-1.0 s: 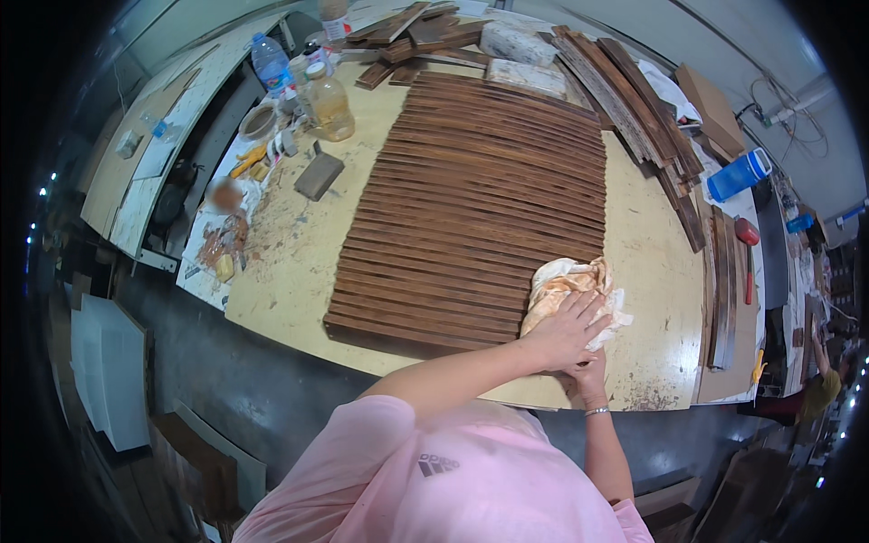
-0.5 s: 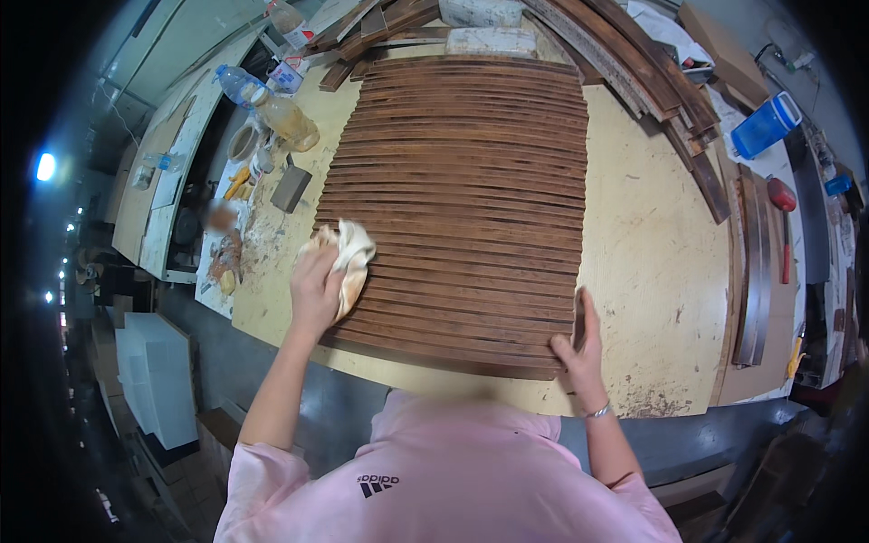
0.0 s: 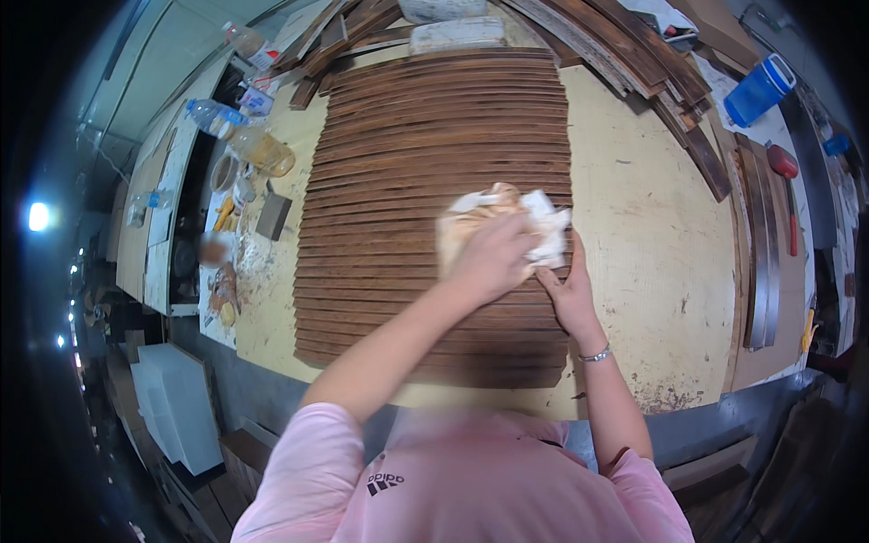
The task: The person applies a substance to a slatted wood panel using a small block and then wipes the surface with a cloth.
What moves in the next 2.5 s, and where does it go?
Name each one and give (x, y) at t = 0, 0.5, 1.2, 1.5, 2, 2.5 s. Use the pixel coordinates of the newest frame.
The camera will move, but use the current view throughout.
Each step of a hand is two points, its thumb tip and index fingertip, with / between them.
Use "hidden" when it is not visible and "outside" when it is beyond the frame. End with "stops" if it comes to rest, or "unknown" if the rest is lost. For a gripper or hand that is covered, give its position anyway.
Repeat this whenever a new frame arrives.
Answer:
stained white cloth: (502, 231) (515, 227) (396, 216) (540, 197) (480, 208) (327, 225)
left hand: (523, 255)/(534, 242) (538, 245)/(548, 241) (416, 225)/(418, 212) (566, 220)/(574, 212) (512, 226)/(513, 214) (336, 236)/(338, 221)
right hand: (537, 268)/(573, 230) (533, 273)/(570, 230) (533, 243)/(570, 198) (538, 242)/(555, 202) (539, 241)/(566, 201) (542, 241)/(567, 201)

